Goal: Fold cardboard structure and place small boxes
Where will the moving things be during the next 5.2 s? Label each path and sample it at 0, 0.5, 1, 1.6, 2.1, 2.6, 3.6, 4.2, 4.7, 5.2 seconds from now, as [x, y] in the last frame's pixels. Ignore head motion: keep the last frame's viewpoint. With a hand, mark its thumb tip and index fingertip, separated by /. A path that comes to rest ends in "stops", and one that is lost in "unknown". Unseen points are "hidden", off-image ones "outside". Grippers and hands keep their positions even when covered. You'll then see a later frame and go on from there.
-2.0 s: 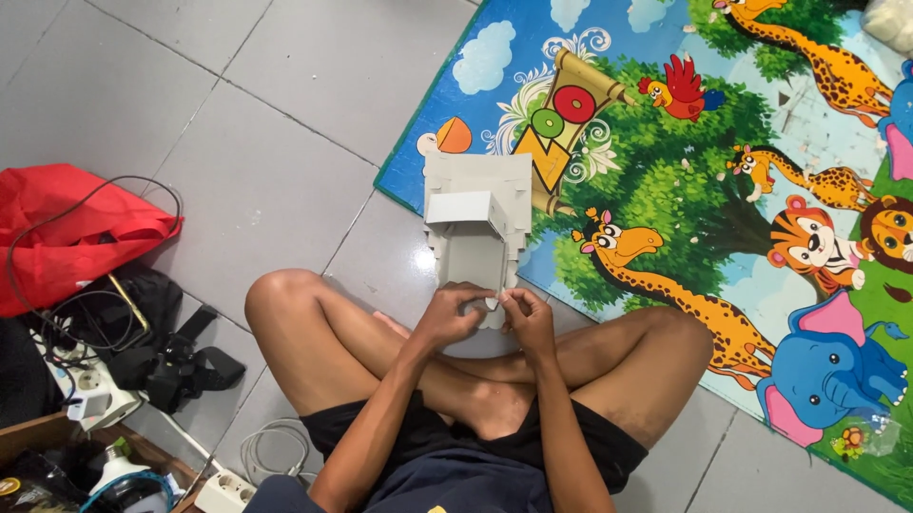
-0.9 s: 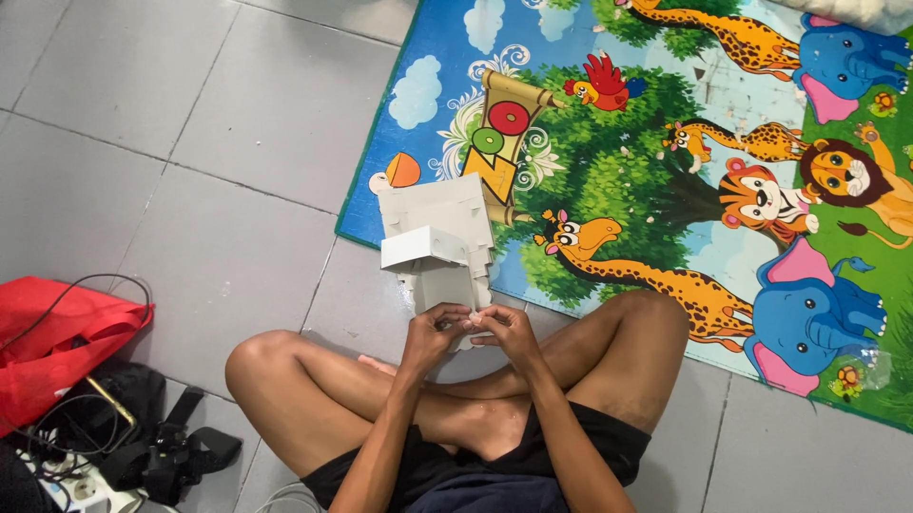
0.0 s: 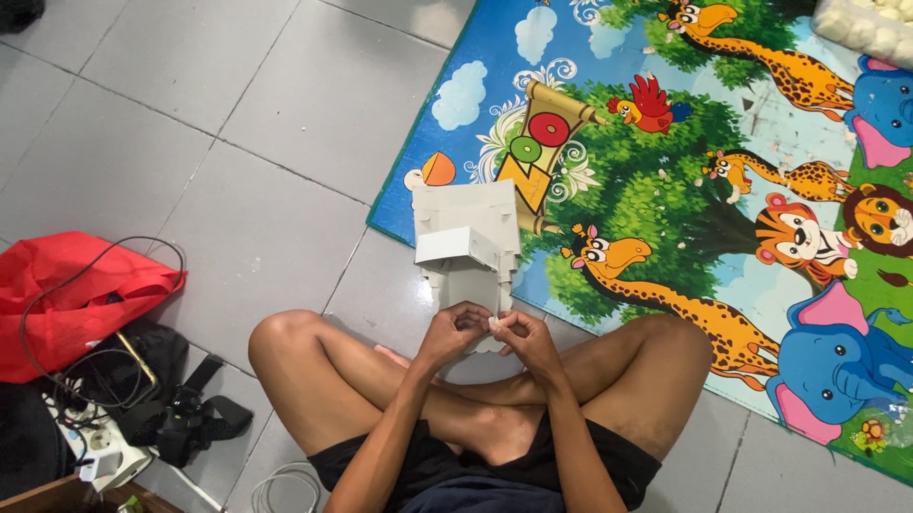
small white cardboard box: [462, 268] [461, 268] [434, 285] [435, 328] [473, 301] [482, 306] [480, 287] [475, 315] [482, 287] [475, 286]
left hand: [489, 328]/[491, 315] [491, 331]/[492, 318] [497, 329]/[487, 312] [478, 296]/[479, 298] [453, 286]/[444, 261] [441, 290]/[450, 270] [469, 303]/[441, 262] [463, 300]/[439, 275] [462, 306]/[447, 300] [459, 302]/[450, 305]
right hand: [491, 327]/[497, 329] [491, 332]/[495, 331] [495, 327]/[498, 323] [512, 341]/[495, 297] [505, 291]/[501, 281] [518, 298]/[510, 280] [503, 297]/[508, 273] [494, 302]/[505, 285] [488, 299]/[510, 274] [488, 297]/[506, 277]

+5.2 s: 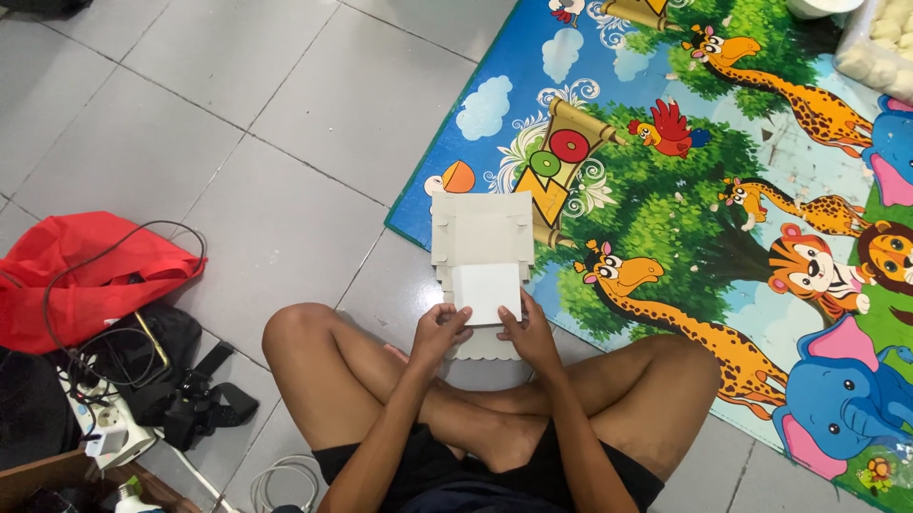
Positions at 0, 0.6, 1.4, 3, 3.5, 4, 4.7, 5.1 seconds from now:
small white cardboard box: [486, 294] [485, 290] [482, 288] [470, 274] [468, 281] [462, 277] [358, 216] [358, 206]
left hand: [470, 308]/[460, 311] [470, 307]/[461, 315] [469, 302]/[458, 306] [449, 294]/[434, 276] [449, 303]/[437, 287] [439, 296]/[431, 282] [332, 228]/[327, 219] [390, 229]/[358, 194]

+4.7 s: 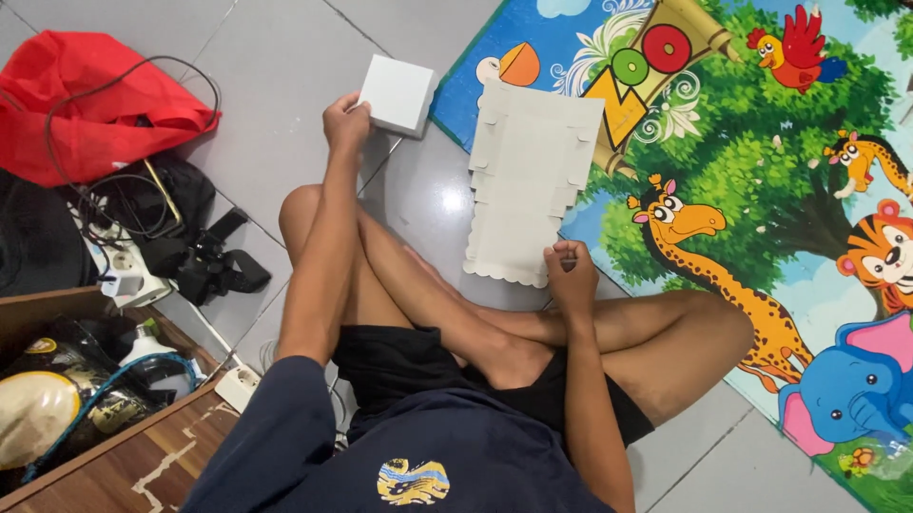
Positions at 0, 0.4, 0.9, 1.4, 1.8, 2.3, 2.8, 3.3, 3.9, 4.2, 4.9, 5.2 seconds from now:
scalloped cardboard box blank: [528, 178] [528, 178] [528, 178] [528, 178] [562, 204] [576, 195] [662, 472] [651, 322] [576, 210] [573, 183] [584, 192] [577, 217]
left hand: [365, 105]/[360, 93] [431, 119]/[400, 68] [461, 136]/[423, 87] [509, 248]/[491, 211] [519, 252]/[505, 219] [535, 244]/[492, 187] [539, 272]/[498, 184] [533, 259]/[518, 248] [512, 225]/[495, 204] [512, 234]/[485, 205] [524, 246]/[532, 238] [531, 250]/[535, 242]
right hand: [550, 250]/[553, 251] [534, 247]/[558, 238] [551, 251]/[564, 242] [544, 265]/[576, 239] [544, 264]/[560, 252] [577, 267]/[573, 260] [624, 335]/[614, 332] [750, 235]/[775, 226] [578, 274]/[602, 250] [574, 264]/[583, 251] [552, 258]/[561, 254] [564, 260]/[568, 262]

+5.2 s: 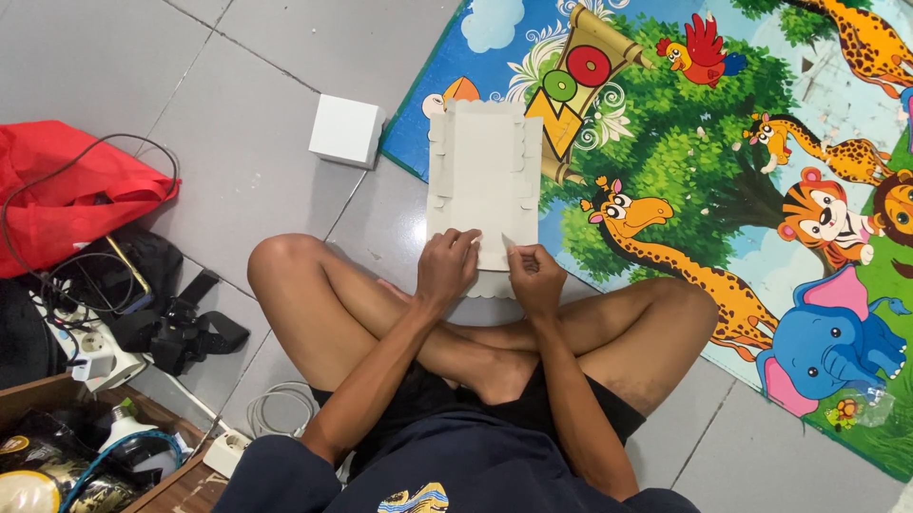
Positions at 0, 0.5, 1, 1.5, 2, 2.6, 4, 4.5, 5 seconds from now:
left hand: [476, 242]/[479, 235] [510, 283]/[514, 243] [492, 254]/[490, 230] [504, 264]/[501, 238] [501, 257]/[501, 240] [500, 257]/[501, 242] [501, 259]/[495, 243] [501, 267]/[498, 254] [500, 270]/[499, 260]
right hand: [511, 249]/[514, 250] [510, 251]/[514, 256] [518, 244]/[534, 244] [506, 252]/[505, 261] [504, 254]/[503, 260] [507, 254]/[506, 259] [500, 255]/[501, 261] [502, 264]/[503, 269] [499, 265]/[504, 274]

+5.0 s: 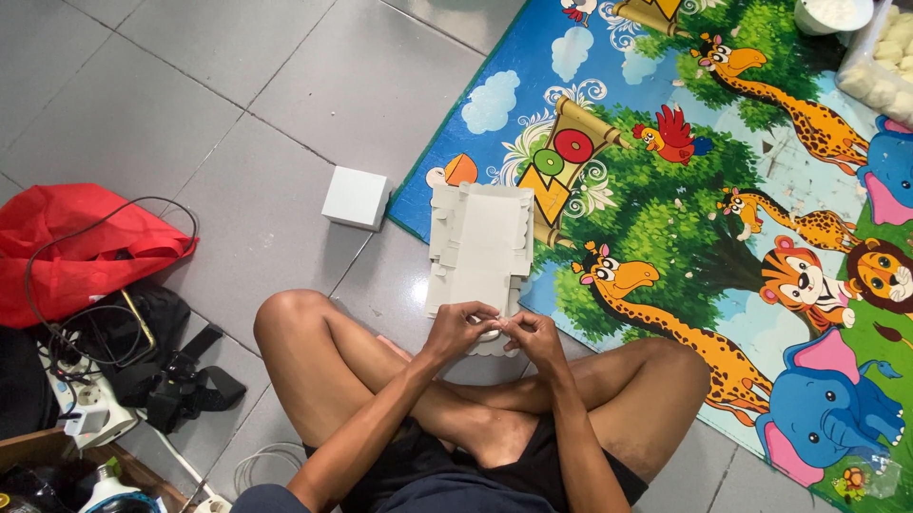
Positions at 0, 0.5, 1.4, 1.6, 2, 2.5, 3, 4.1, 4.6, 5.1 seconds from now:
scalloped cardboard box blank: [484, 252] [481, 252] [489, 257] [490, 255] [489, 254] [484, 278] [444, 314] [422, 292] stops
left hand: [500, 323]/[498, 313] [496, 318]/[497, 305] [489, 327]/[505, 315] [493, 326]/[503, 310] [493, 324]/[506, 319] [509, 384]/[512, 356] [494, 345]/[519, 332] [478, 297]/[480, 293] [486, 304]/[489, 299] [493, 303]/[491, 302]
right hand: [499, 319]/[504, 328] [505, 316]/[504, 318] [490, 330]/[503, 331] [492, 325]/[502, 329] [503, 324]/[511, 325] [541, 321]/[555, 331] [502, 302]/[502, 269] [488, 311]/[487, 306] [496, 307]/[493, 308] [497, 307]/[496, 309]

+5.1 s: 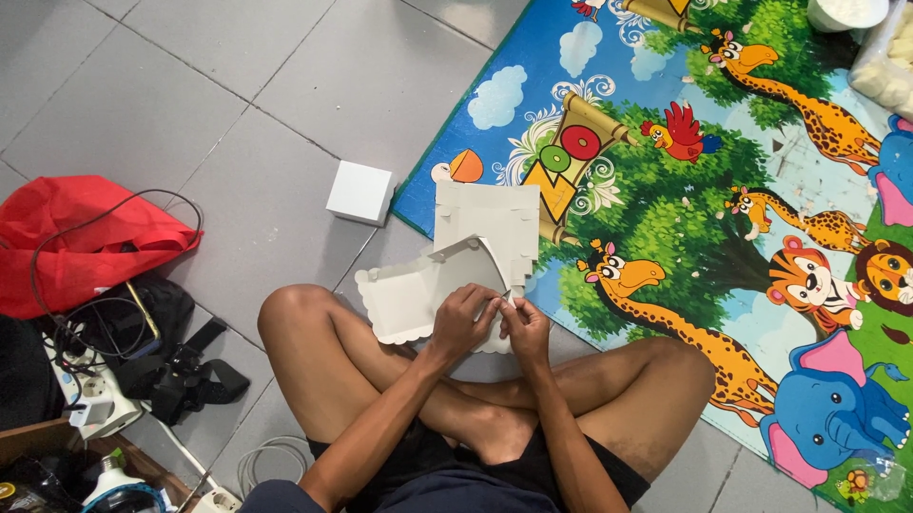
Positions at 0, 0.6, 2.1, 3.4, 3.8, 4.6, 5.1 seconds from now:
scalloped cardboard box blank: [432, 289] [435, 297] [434, 296] [461, 306] [521, 286] [485, 282] [495, 284]
left hand: [499, 298]/[497, 298] [505, 304]/[500, 299] [499, 307]/[508, 301] [515, 356]/[525, 358] [489, 311]/[486, 296] [452, 304]/[449, 246] [471, 283]/[473, 283]
right hand: [502, 303]/[501, 305] [509, 301]/[505, 300] [505, 303]/[506, 307] [529, 293]/[520, 283] [588, 284]/[573, 269] [503, 309]/[522, 285] [521, 300]/[530, 273]

